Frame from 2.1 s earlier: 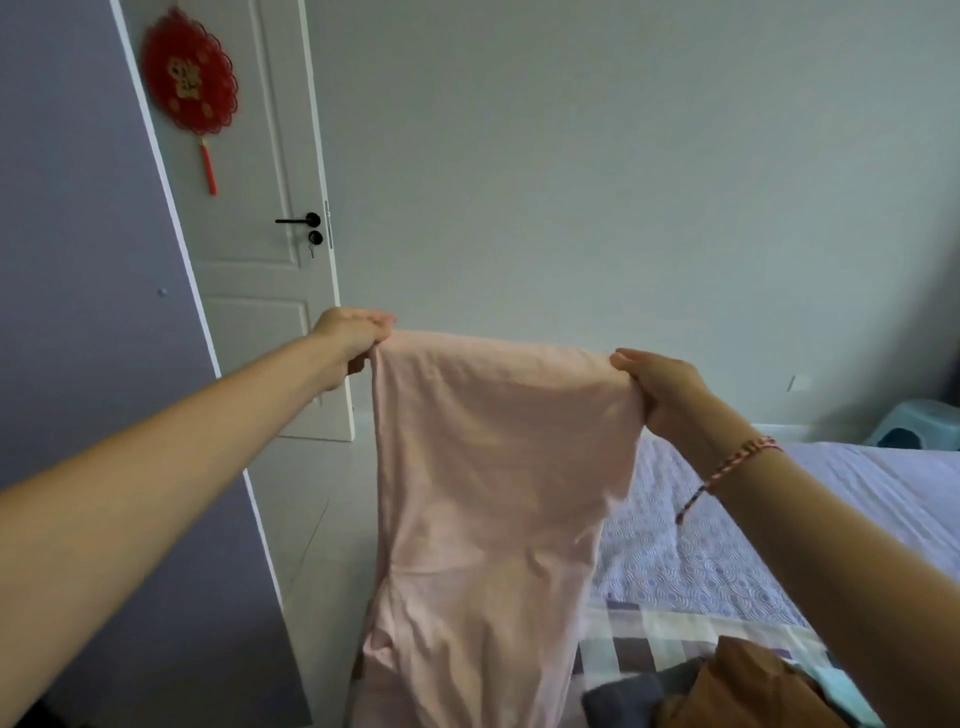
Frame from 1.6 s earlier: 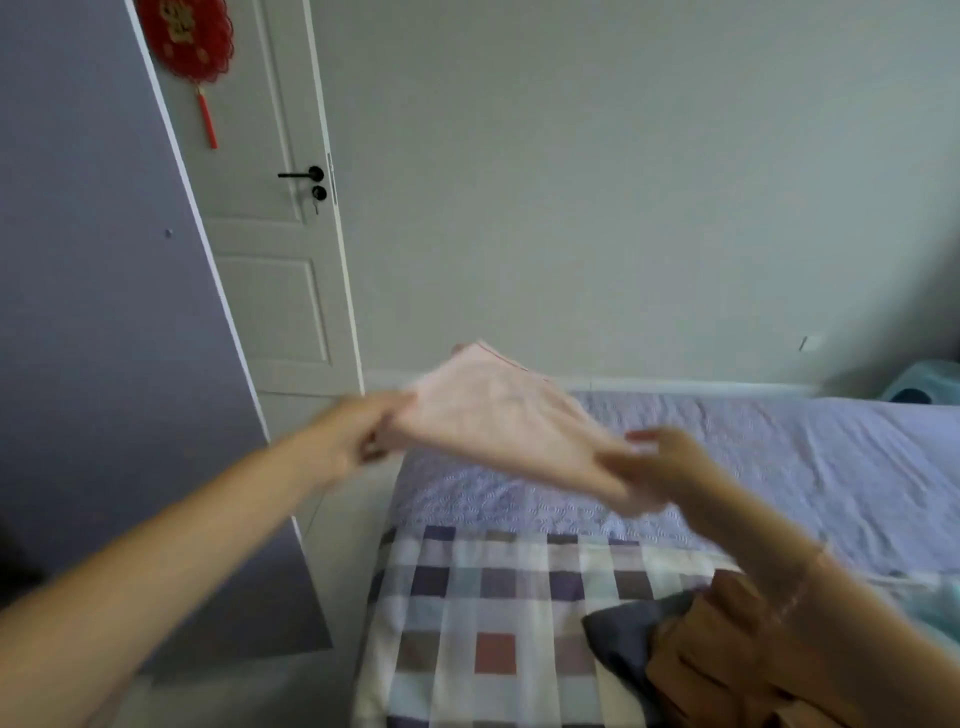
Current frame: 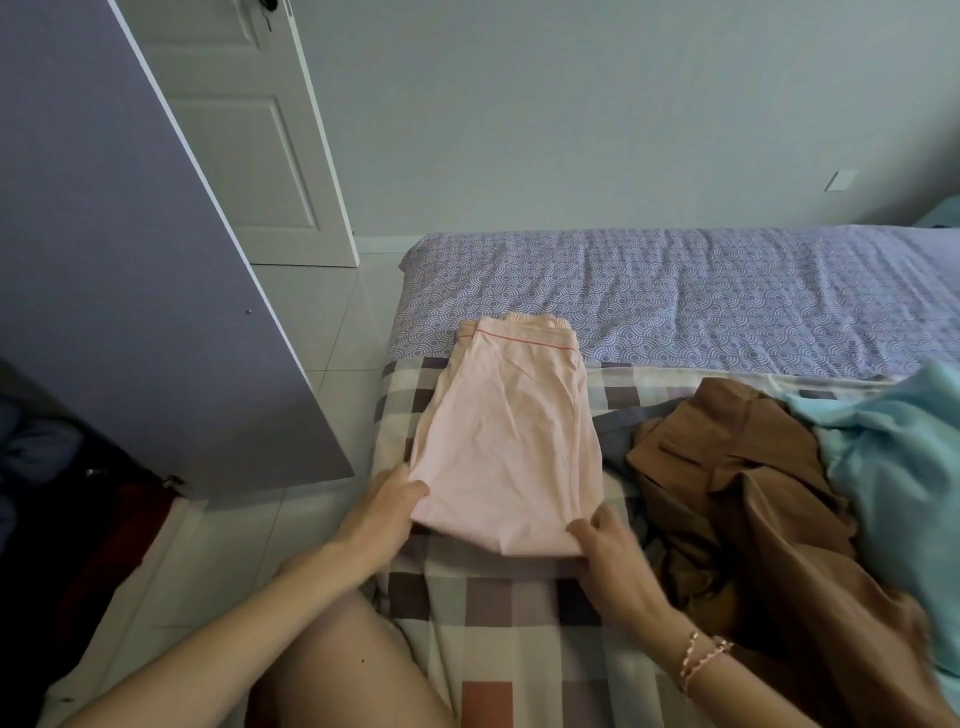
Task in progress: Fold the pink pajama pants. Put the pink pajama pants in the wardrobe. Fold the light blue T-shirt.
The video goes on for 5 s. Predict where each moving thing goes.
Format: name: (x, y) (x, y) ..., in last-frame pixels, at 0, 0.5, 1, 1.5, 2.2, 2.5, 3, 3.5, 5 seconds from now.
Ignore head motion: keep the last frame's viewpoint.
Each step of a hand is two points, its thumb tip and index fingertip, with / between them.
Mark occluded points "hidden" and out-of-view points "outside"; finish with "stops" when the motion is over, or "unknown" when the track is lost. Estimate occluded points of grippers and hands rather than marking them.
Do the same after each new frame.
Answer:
pink pajama pants: (507, 443) (505, 530) (514, 490) (514, 493) (330, 490) (23, 646) outside hidden hidden
left hand: (410, 492)/(425, 477) (396, 528)/(362, 504) (438, 438)/(433, 456) (460, 432)/(438, 464) (221, 517)/(254, 504) outside unknown
right hand: (575, 568)/(564, 540) (591, 542)/(591, 549) (578, 438)/(589, 467) (572, 456)/(574, 478) (416, 433)/(369, 456) (80, 549)/(88, 549) outside unknown

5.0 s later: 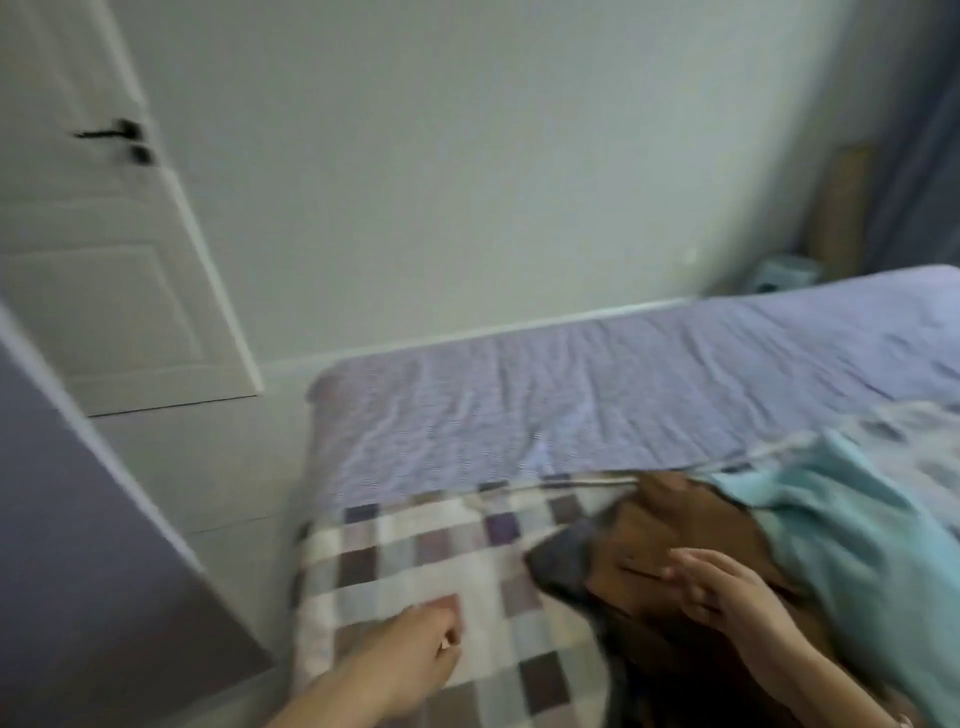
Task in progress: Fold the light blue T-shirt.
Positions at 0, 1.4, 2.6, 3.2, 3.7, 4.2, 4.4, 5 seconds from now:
light blue T-shirt: (862, 563) outside (704, 679) outside outside outside outside outside
left hand: (468, 630)/(468, 634) (659, 567)/(673, 587) (580, 677)/(568, 648) outside (497, 726)/(464, 702) (273, 699)/(286, 692) (294, 697)/outside (281, 723)/(296, 706)
right hand: (677, 574)/(667, 572) (916, 525)/(925, 554) (723, 554)/(714, 528) outside (564, 674)/(567, 625) (586, 654)/(592, 653) (569, 684)/(578, 661) (609, 646)/(619, 638)

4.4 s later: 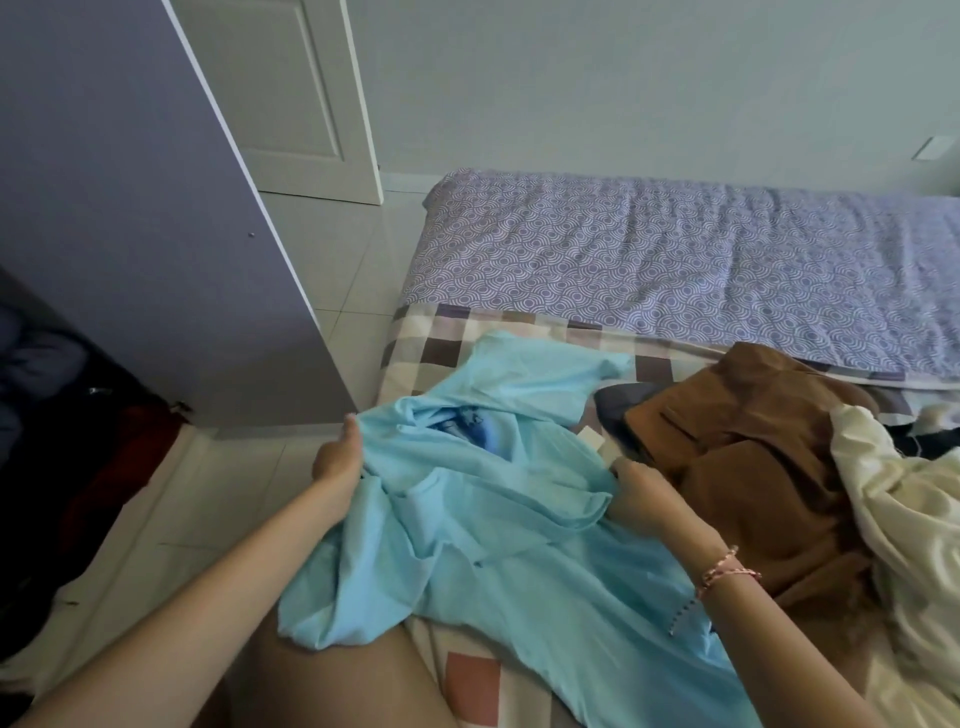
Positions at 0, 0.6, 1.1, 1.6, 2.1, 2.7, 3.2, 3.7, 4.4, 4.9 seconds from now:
light blue T-shirt: (502, 518) (538, 500) (482, 487) (432, 330) (456, 232) outside (612, 316) (597, 355) (558, 340) (575, 337)
brown garment: (758, 473) (758, 473) (758, 473) (758, 473) (758, 473) (758, 473) (758, 473) (758, 473) (768, 448) (919, 511)
left hand: (357, 419)/(358, 449) (344, 427)/(357, 416) (370, 382)/(388, 349) (180, 157)/(219, 163) outside unknown
right hand: (590, 491)/(604, 480) (641, 473)/(654, 471) (457, 322)/(458, 328) (534, 71)/(596, 73) (765, 12)/(754, 22) unknown

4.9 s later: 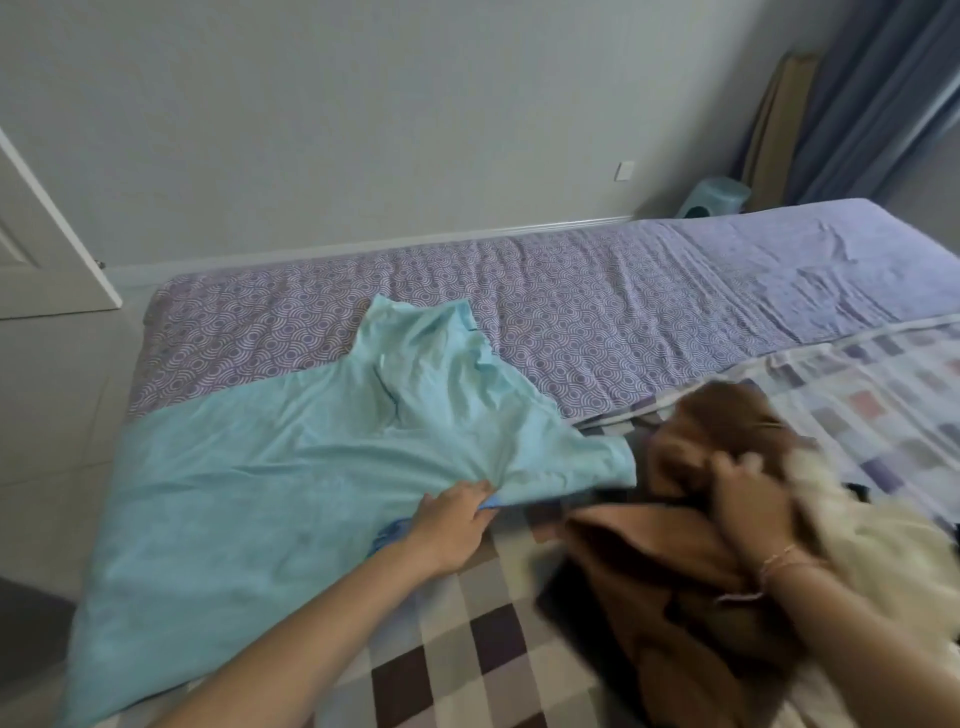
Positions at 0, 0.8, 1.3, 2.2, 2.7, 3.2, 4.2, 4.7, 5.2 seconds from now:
light blue T-shirt: (345, 480) (360, 493) (370, 563) (355, 508) (375, 586) (368, 587) (281, 588) (305, 588) (364, 599)
brown garment: (698, 555) (711, 516) stops
left hand: (493, 496)/(496, 479) (158, 667)/(200, 608) (134, 711)/(174, 631) (186, 459)/(184, 453) (163, 509)/(163, 526) (435, 588)/(428, 593) (52, 479)/(58, 470) outside (216, 587)/(223, 564)
right hand: (732, 476)/(726, 479) (545, 543)/(535, 530) (537, 621)/(547, 628) (432, 342)/(436, 335) (520, 608)/(509, 566) (521, 517)/(536, 520) (220, 519)/(254, 485) (317, 530)/(296, 488) (528, 557)/(569, 535)

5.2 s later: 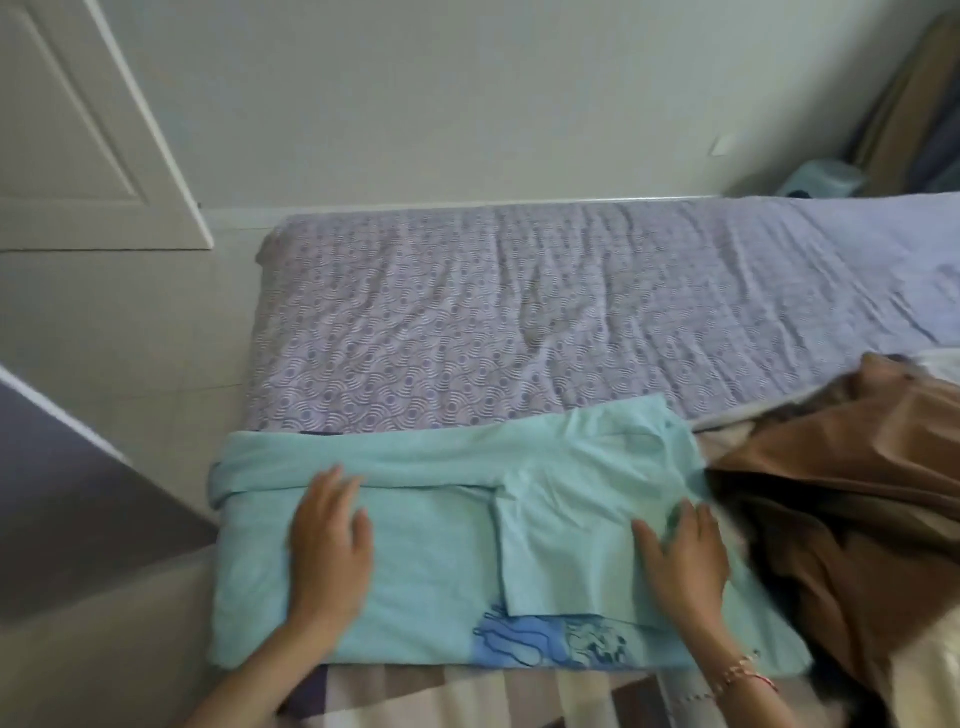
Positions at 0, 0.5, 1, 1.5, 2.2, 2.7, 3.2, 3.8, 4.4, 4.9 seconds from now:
light blue T-shirt: (480, 540) (480, 548) (424, 544) (432, 542) (479, 564) (503, 557) (367, 311) hidden (510, 505) (517, 536)
left hand: (355, 508)/(353, 489) (607, 561)/(597, 533) (418, 524)/(426, 543) (410, 511)/(408, 519) (612, 421)/(581, 399) (570, 362)/(543, 390) outside unknown
right hand: (638, 525)/(679, 510) (654, 530)/(650, 505) (469, 562)/(459, 531) (532, 510)/(539, 511) (620, 582)/(621, 582) (662, 609)/(659, 629) (650, 221)/(635, 214) unknown

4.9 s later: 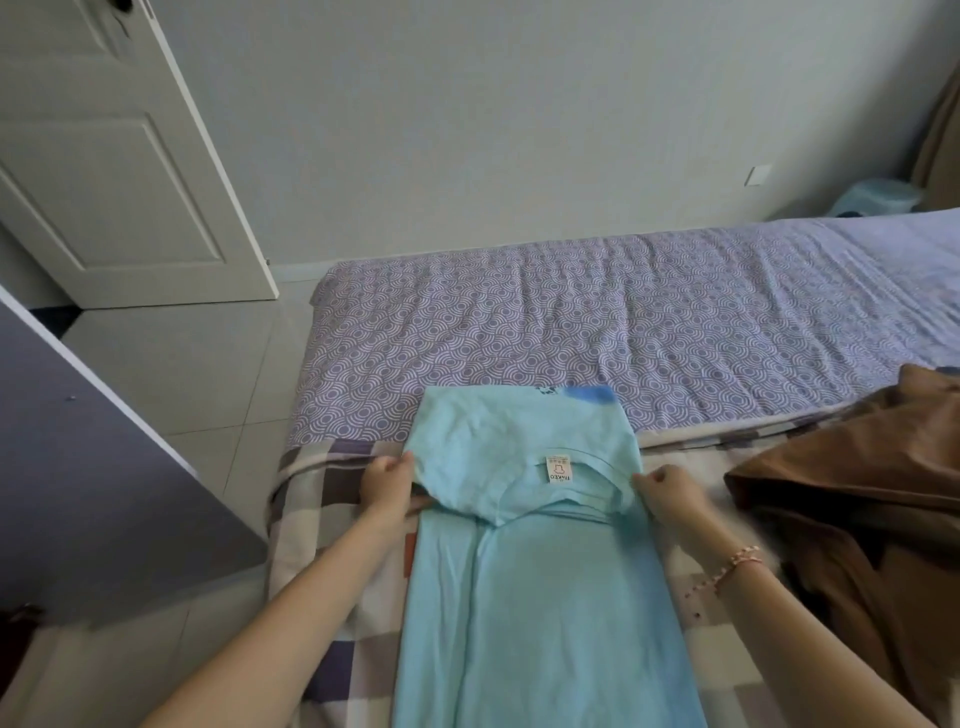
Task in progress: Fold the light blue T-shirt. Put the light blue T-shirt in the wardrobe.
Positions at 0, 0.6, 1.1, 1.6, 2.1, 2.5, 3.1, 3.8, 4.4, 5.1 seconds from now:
light blue T-shirt: (537, 548) (549, 637) (542, 524) (538, 515) (537, 527) (545, 597) (537, 535) (466, 552) hidden hidden
left hand: (406, 454)/(411, 467) (446, 678)/(437, 682) (398, 531)/(429, 536) (414, 563)/(415, 578) (417, 601)/(413, 618) (389, 560)/(394, 586) (438, 489)/(421, 474) (345, 547)/(347, 551) unknown
right hand: (635, 476)/(639, 494) (643, 691)/(651, 704) (689, 548)/(670, 556) (665, 573)/(664, 584) (663, 592)/(681, 584) (714, 576)/(719, 584) (602, 490)/(633, 472) (570, 521)/(561, 515) unknown

